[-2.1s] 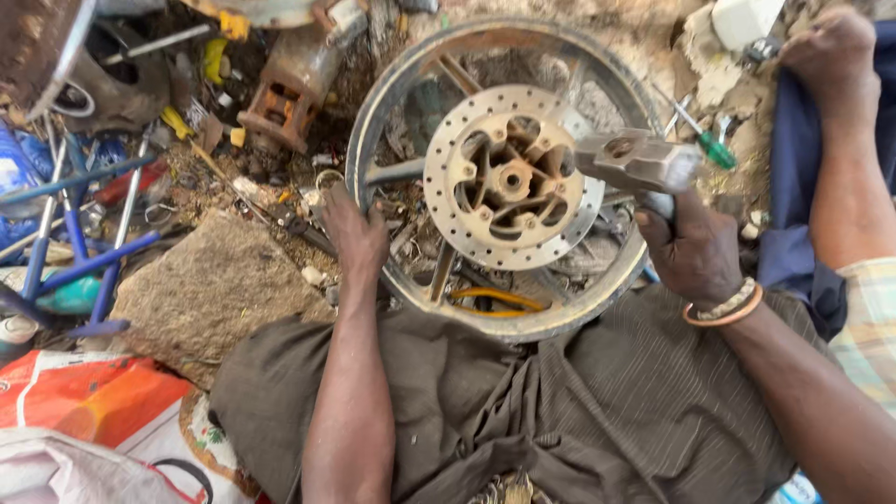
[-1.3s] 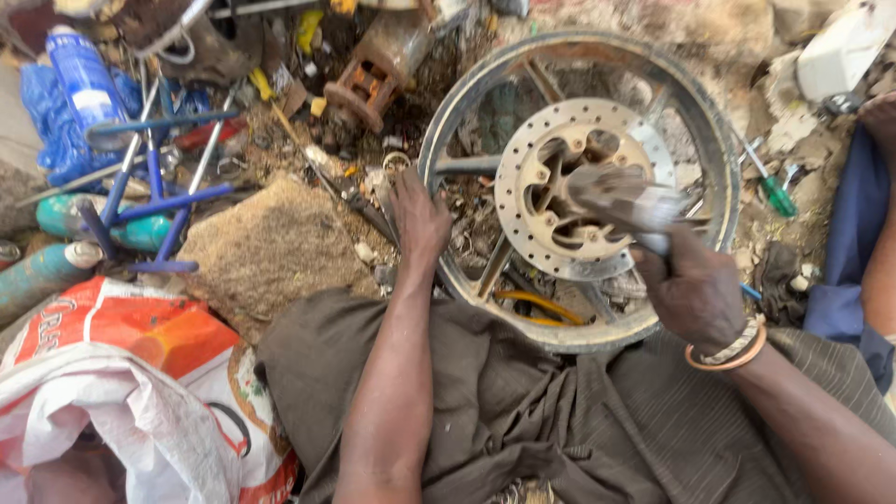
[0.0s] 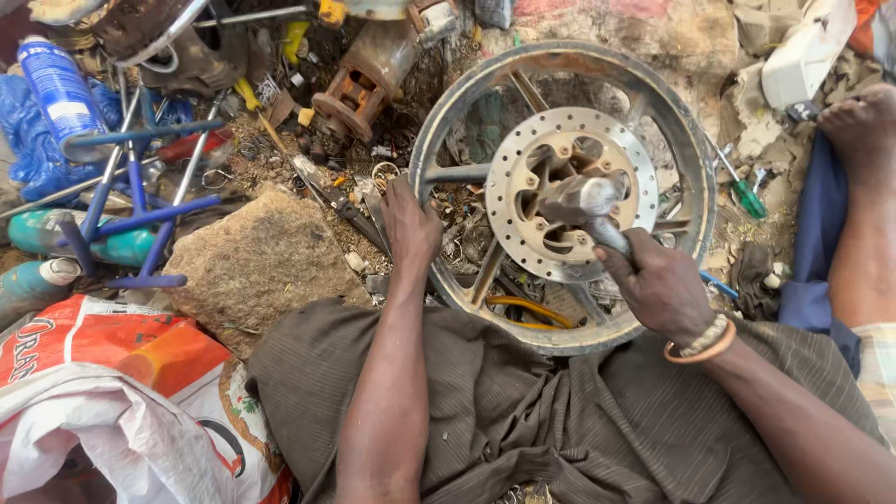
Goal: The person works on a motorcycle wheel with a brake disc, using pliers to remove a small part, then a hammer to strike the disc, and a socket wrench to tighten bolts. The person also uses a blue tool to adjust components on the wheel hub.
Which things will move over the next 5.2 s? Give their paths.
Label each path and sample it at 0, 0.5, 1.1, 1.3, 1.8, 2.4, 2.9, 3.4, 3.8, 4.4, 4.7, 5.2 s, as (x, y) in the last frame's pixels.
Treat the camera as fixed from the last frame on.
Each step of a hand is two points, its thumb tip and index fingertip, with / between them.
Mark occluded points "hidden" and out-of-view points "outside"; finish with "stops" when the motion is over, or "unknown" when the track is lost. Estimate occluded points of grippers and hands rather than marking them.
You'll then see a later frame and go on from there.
metal hammer with dark handle: (610, 235) (608, 184) (587, 207) (605, 199) (645, 166) (649, 147) (628, 169) (638, 161) (655, 196) (683, 191) (689, 181) (662, 176)
right hand: (604, 256)/(627, 266) (597, 206)/(617, 208) (591, 221)/(614, 229) (592, 213)/(612, 208) (623, 182)/(646, 189) (627, 167)/(654, 182) (616, 187)/(643, 196) (629, 185)/(652, 199) (660, 215)/(680, 229) (674, 197)/(691, 194) (665, 199)/(684, 208) (658, 198)/(678, 214)

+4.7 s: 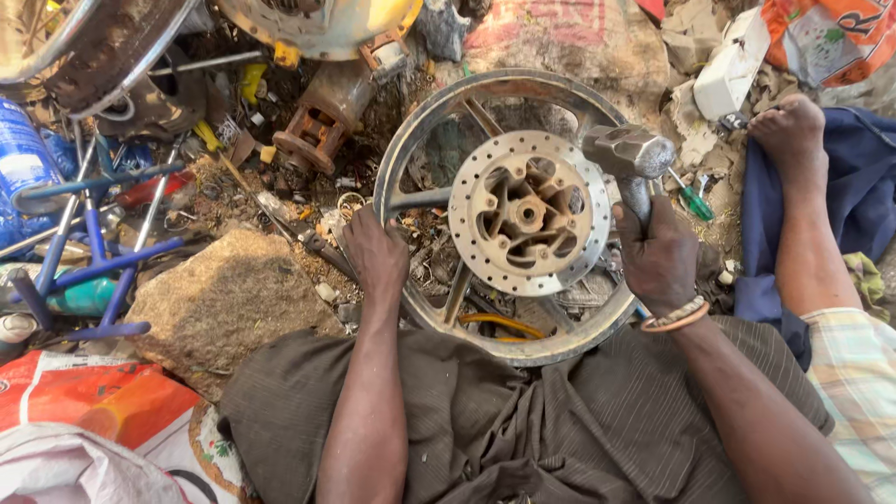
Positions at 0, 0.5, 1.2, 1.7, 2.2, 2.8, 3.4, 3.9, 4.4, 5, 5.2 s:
metal hammer with dark handle: (636, 190) (612, 188) (663, 248) (638, 243) (636, 250) (642, 248) (620, 270) (614, 266) (619, 260) (621, 262) (615, 273)
right hand: (615, 209)/(634, 216) (610, 209)/(631, 222) (638, 256)/(658, 243) (627, 261)/(649, 259) (619, 268)/(641, 260) (626, 263)/(645, 256) (609, 287)/(628, 283) (607, 285)/(628, 278) (605, 281)/(625, 271) (613, 283)/(631, 268) (610, 291)/(631, 281)

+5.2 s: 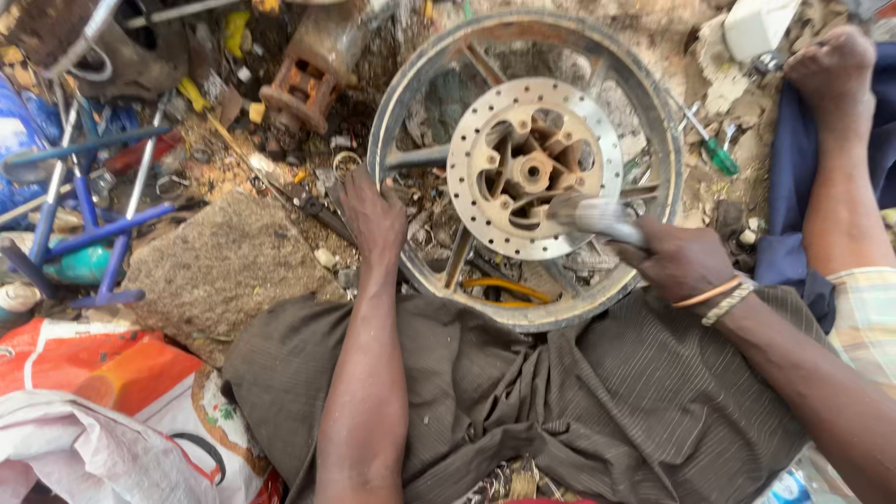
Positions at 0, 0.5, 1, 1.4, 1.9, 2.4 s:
metal hammer with dark handle: (624, 231) (574, 216) (593, 218) (751, 166) (703, 207) (703, 207)
left hand: (381, 186)/(373, 170) (382, 183)/(378, 168) (387, 182)/(373, 182) (371, 190)/(357, 180) (370, 185)/(345, 171) (395, 176)/(399, 175)
right hand: (619, 250)/(641, 239) (578, 235)/(602, 224) (585, 236)/(611, 220) (739, 179)/(762, 193) (760, 149)/(768, 133) (777, 109)/(801, 110)

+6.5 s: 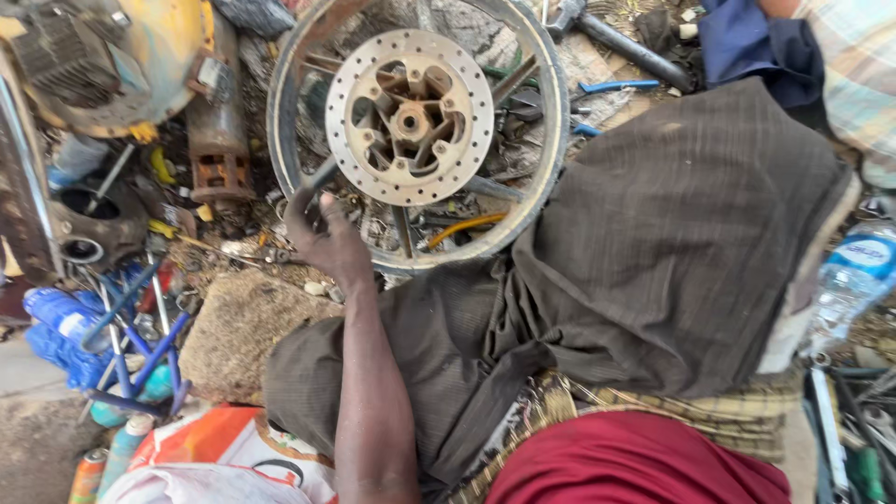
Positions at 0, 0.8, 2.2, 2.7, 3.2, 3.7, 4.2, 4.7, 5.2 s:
hex key set in blue holder: hidden (833, 42) (497, 176) (502, 207) (508, 221) (509, 212) (512, 214) (520, 226) (512, 201)
left hand: (335, 200)/(323, 194) (862, 343)/outside (467, 195)/(465, 185) (452, 214)/(456, 199) (473, 217)/(480, 214) (475, 217)/(483, 209) (472, 216)/(484, 204) (483, 228)/(494, 220) (475, 210)/(477, 197)
right hand: (880, 284)/(894, 256) (846, 101)/outside (519, 176)/(497, 143) (515, 203)/(491, 180) (508, 214)/(484, 170) (510, 225)/(484, 181) (516, 228)/(499, 198) (519, 239)/(494, 205) (508, 216)/(491, 170)

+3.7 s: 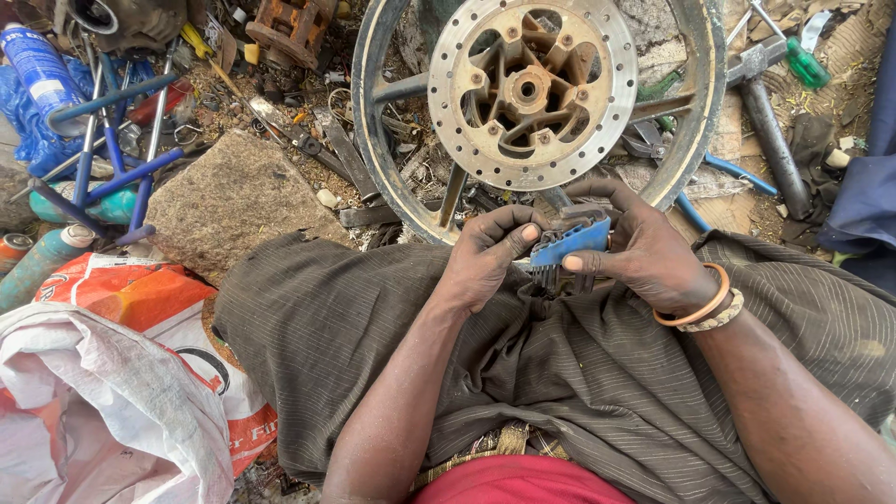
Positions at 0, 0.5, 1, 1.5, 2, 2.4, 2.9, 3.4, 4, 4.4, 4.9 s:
hex key set in blue holder: (570, 244) (571, 247) (573, 265) (580, 236) (579, 234) (581, 225) (579, 235) (565, 263) (594, 230) (584, 231) (582, 232)
single small hex key: hidden hidden hidden hidden hidden hidden hidden (360, 180) (448, 175) (528, 189) (510, 161)
left hand: (535, 230)/(545, 225) (536, 230)/(550, 222) (540, 249)/(552, 244) (543, 226)/(549, 212) (538, 215)/(545, 204) (535, 218)/(541, 200) (533, 220)/(543, 206) (387, 148)/(400, 150) (445, 171)/(448, 160) (522, 188)/(527, 180) (506, 168)/(507, 157)
right hand: (570, 263)/(566, 201) (572, 267)/(569, 224) (570, 281)/(560, 229) (572, 251)/(578, 192) (572, 242)/(573, 191) (574, 242)/(581, 186) (571, 236)/(575, 187) (557, 260)/(555, 213) (588, 225)/(604, 193) (555, 221)/(561, 186) (585, 149)/(586, 133)

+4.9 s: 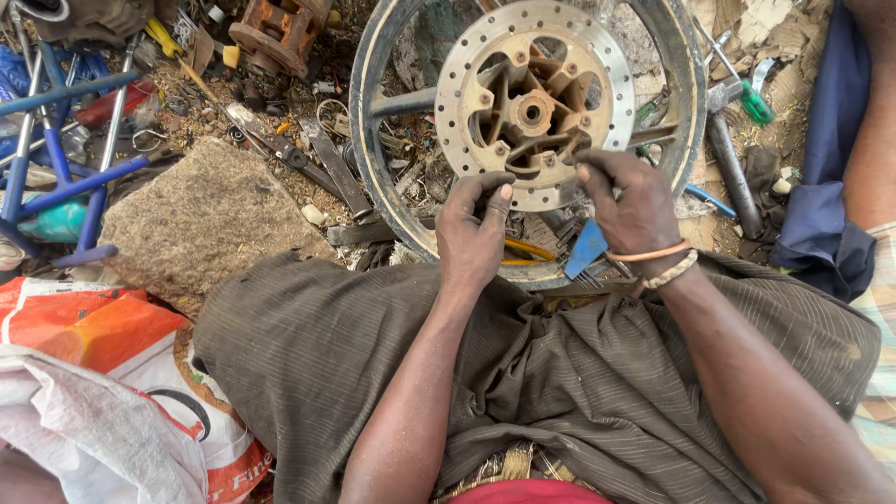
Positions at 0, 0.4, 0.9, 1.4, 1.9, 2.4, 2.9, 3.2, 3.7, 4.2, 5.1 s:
hex key set in blue holder: (584, 248) (584, 248) (584, 248) (584, 248) (584, 248) (584, 248) (583, 251) (585, 245) (596, 253) (617, 258) (628, 275)
single small hex key: (512, 182) (548, 190) (544, 197) (559, 159) (559, 162) (544, 189) (513, 212) (511, 210) hidden hidden hidden
left hand: (510, 188)/(509, 178) (525, 195)/(526, 179) (532, 199)/(532, 176) (510, 182)/(501, 165) (507, 182)/(499, 164) (543, 202)/(537, 182) (501, 181)/(509, 193) (498, 178)/(506, 187) (518, 219)/(505, 178) (581, 252)/(565, 235) (591, 230)/(600, 216)
right hand: (583, 172)/(581, 157) (577, 201)/(569, 185) (561, 201)/(557, 186) (565, 166)/(569, 152) (570, 168)/(565, 153) (551, 201)/(553, 178) (588, 238)/(599, 212) (583, 243)/(588, 207) (608, 249)/(601, 216) (608, 248)/(611, 207) (617, 246)/(616, 202)

